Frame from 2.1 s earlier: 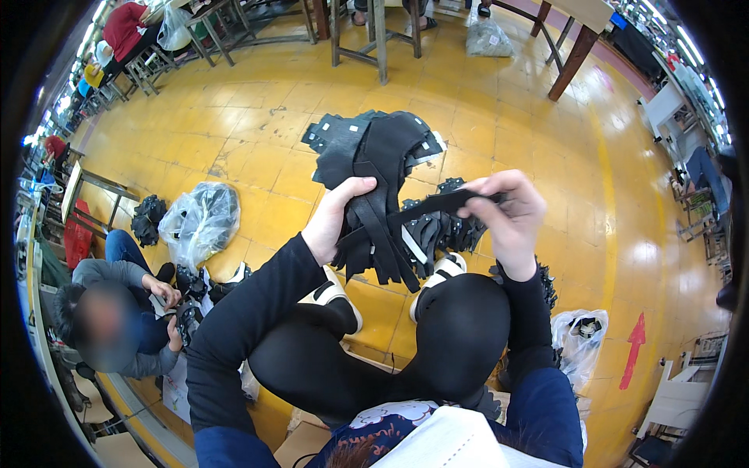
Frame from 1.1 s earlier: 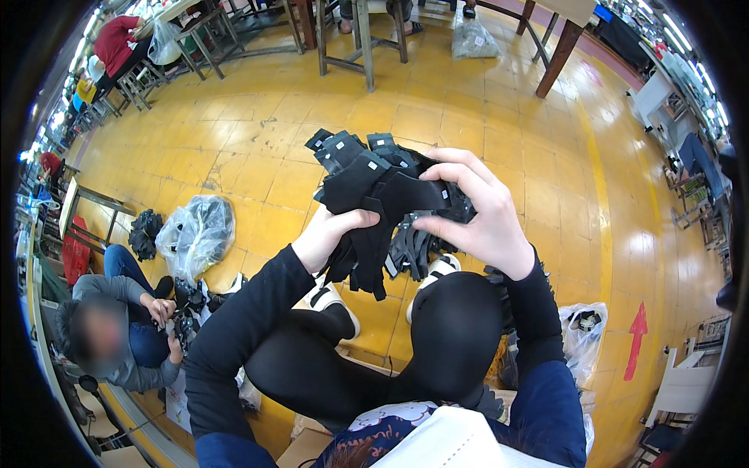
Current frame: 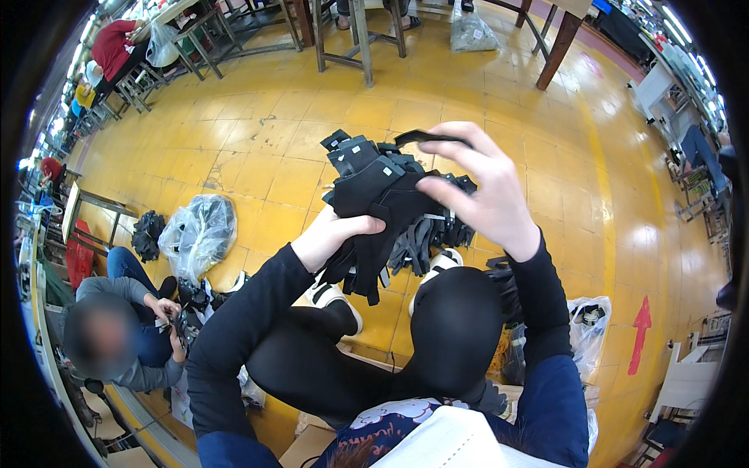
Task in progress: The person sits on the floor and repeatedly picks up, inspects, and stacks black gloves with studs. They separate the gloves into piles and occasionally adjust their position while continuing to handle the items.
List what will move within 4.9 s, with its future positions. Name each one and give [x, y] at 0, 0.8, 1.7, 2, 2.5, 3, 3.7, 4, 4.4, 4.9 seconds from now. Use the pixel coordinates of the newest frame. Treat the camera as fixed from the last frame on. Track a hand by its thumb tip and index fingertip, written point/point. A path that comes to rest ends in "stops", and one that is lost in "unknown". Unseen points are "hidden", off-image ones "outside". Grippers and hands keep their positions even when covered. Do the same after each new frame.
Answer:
large stack of black cut pieces: [374, 205] [387, 223] [377, 216] [379, 202] [354, 200] [385, 217] [342, 185] [339, 187] [353, 202] [384, 207]
few black cut pieces: [431, 138] [413, 153] [390, 177] [488, 116] [517, 266] hidden hidden hidden hidden hidden
black cut piece: hidden hidden hidden hidden hidden hidden [427, 192] [454, 195] [513, 259] hidden
left hand: [378, 226]/[391, 194] [390, 244]/[399, 215] [397, 219]/[400, 206] [387, 232]/[385, 202] [348, 231]/[355, 210] [383, 254]/[385, 207] [344, 211]/[347, 194] [344, 208]/[360, 198] [361, 220]/[371, 208] [399, 234]/[397, 200]
right hand: [427, 183]/[430, 152] [434, 154]/[448, 152] [401, 189]/[408, 181] [513, 124]/[519, 125] [534, 263]/[534, 254] [510, 218]/[506, 204] [444, 195]/[429, 188] [472, 197]/[454, 189] [523, 261]/[523, 262] [504, 213]/[506, 197]

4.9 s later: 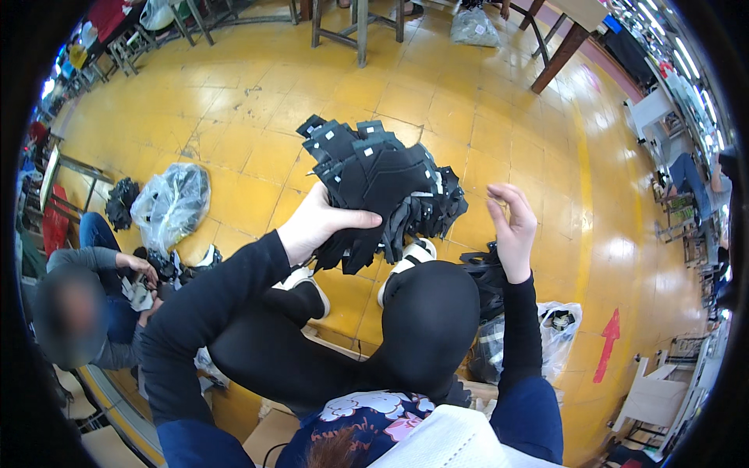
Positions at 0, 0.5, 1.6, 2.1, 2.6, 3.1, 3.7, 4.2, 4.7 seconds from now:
large stack of black cut pieces: [365, 190] [356, 187] [369, 193] [360, 177] [359, 188] [372, 204] [366, 195] [342, 174] [286, 179]
few black cut pieces: hidden [414, 187] [436, 148] [417, 149] [528, 108] [436, 133] [510, 108] [436, 170] [403, 220]
left hand: [378, 220]/[380, 183] [371, 217]/[375, 181] [379, 207]/[382, 192] [376, 194]/[381, 178] [371, 221]/[376, 185] [376, 256]/[388, 220] [377, 237]/[385, 197] [354, 206]/[355, 180] [292, 169]/[299, 174]
right hand: [489, 210]/[492, 194] [448, 184]/[459, 181] [448, 175]/[440, 159] [414, 179]/[428, 166] [531, 121]/[536, 127] [444, 151]/[452, 151] [514, 107]/[521, 87] [436, 176]/[438, 145] [410, 216]/[411, 207]

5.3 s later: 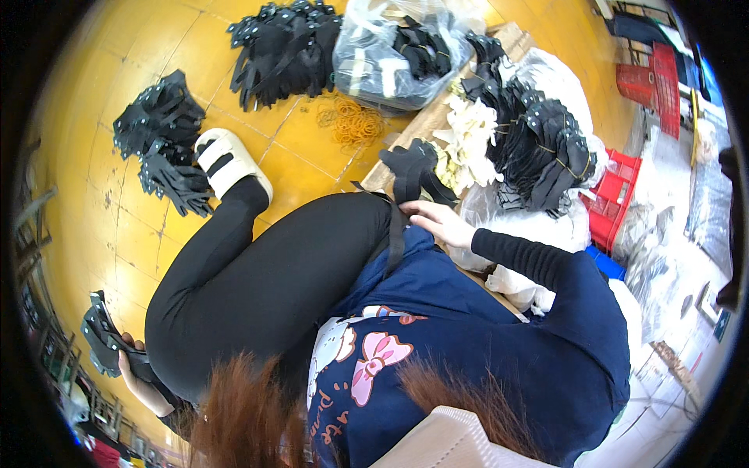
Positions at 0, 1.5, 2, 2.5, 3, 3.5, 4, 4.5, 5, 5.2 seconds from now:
large stack of black cut pieces: [117, 345] [102, 341] [103, 337] [104, 335] [109, 348] [106, 353] [112, 360] [112, 358] [114, 355] [115, 365]
small bunch of black pieces with white backing: [415, 171] [407, 171] [414, 165] [434, 165] stops
left hand: [121, 351]/[125, 334] [113, 341]/[120, 326] [112, 339]/[119, 324] [111, 341]/[118, 326] [111, 350]/[114, 333] [110, 354]/[112, 336] [111, 358]/[113, 339] [111, 359]/[113, 339] stops
right hand: [415, 224]/[405, 206] [393, 202]/[404, 190] [423, 191]/[438, 164] [418, 209]/[430, 171] [432, 242]/[424, 239] [396, 236]/[386, 205] [396, 221]/[376, 192] [412, 259]/[403, 209] [453, 313]/[447, 318] [425, 228]/[418, 228]

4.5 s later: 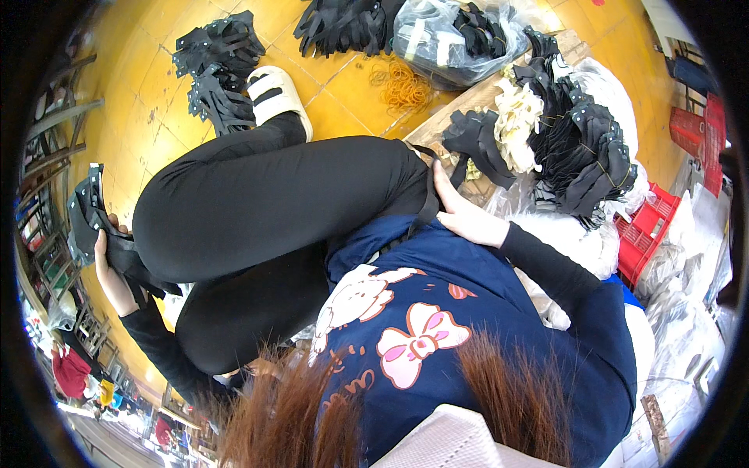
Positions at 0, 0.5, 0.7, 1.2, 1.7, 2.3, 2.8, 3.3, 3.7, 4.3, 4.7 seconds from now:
large stack of black cut pieces: [103, 234] [106, 232] [104, 241] [101, 229] [103, 246] [116, 242] [118, 243] [115, 243] [109, 249] [102, 202] [100, 205]
left hand: [101, 234]/[112, 218] [100, 232]/[112, 215] [98, 237]/[110, 220] [97, 235]/[105, 218] [95, 253]/[95, 230] [96, 252]/[99, 228] [98, 248]/[107, 227] [99, 239]/[108, 224] [103, 244]/[108, 229] [107, 213]/[98, 184] [109, 214]/[101, 183]
right hand: [432, 219]/[433, 168] [462, 273]/[454, 278] [451, 190]/[444, 190] [427, 215]/[434, 211] [420, 204]/[407, 206] [406, 188]/[397, 176] [398, 183]/[389, 170] [375, 181]/[358, 168] [386, 178]/[368, 168] unknown

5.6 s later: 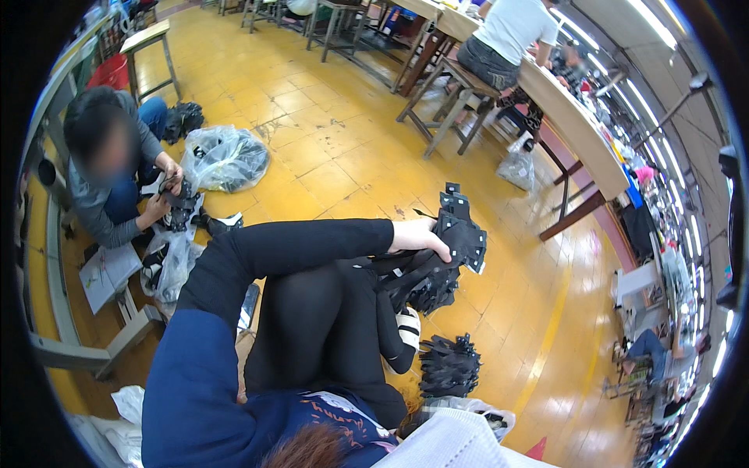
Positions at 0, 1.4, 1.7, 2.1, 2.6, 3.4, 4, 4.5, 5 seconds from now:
large stack of black cut pieces: [451, 243] [413, 256] [403, 260] [407, 255] [396, 242] [412, 241] [408, 242] stops
left hand: [448, 260]/[452, 246] [442, 251]/[449, 240] [439, 250]/[440, 245] [440, 249]/[443, 240] [417, 232]/[415, 230] [426, 239]/[420, 238] [423, 233]/[421, 235] [419, 227]/[419, 231] [424, 237]/[418, 232]

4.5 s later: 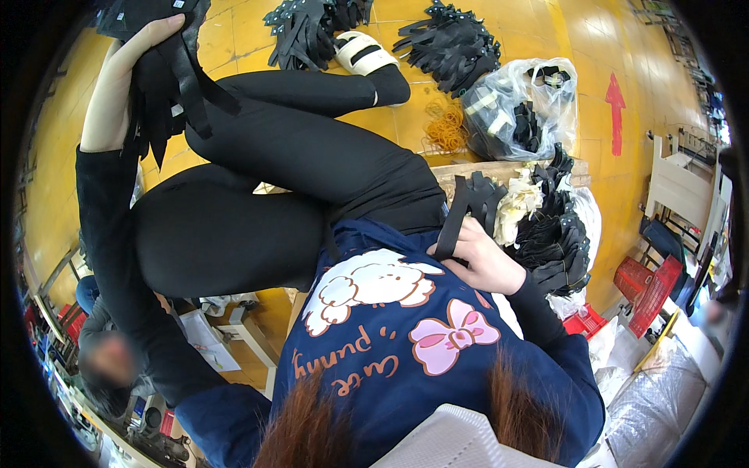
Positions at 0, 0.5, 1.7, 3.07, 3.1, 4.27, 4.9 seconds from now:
large stack of black cut pieces: [166, 53] [164, 51] [102, 46] [137, 27] [136, 26] [122, 29] [118, 41]
small bunch of black pieces with white backing: [483, 199] [483, 199] [483, 199] [483, 199] [483, 199] [442, 125] [441, 117]
clump of cream paper scraps: [517, 204] [517, 204] [540, 191] [539, 224] stops
left hand: [157, 30]/[178, 21] [168, 28]/[175, 24] [107, 31]/[118, 35] [135, 11]/[149, 10] [134, 11]/[148, 9] [115, 14]/[134, 4] [120, 14]/[135, 5]
right hand: [450, 261]/[433, 250] [424, 227]/[404, 212] [493, 210]/[520, 190] [521, 230]/[521, 220] [520, 229]/[519, 219] [439, 153]/[445, 140] [463, 131]/[462, 124]

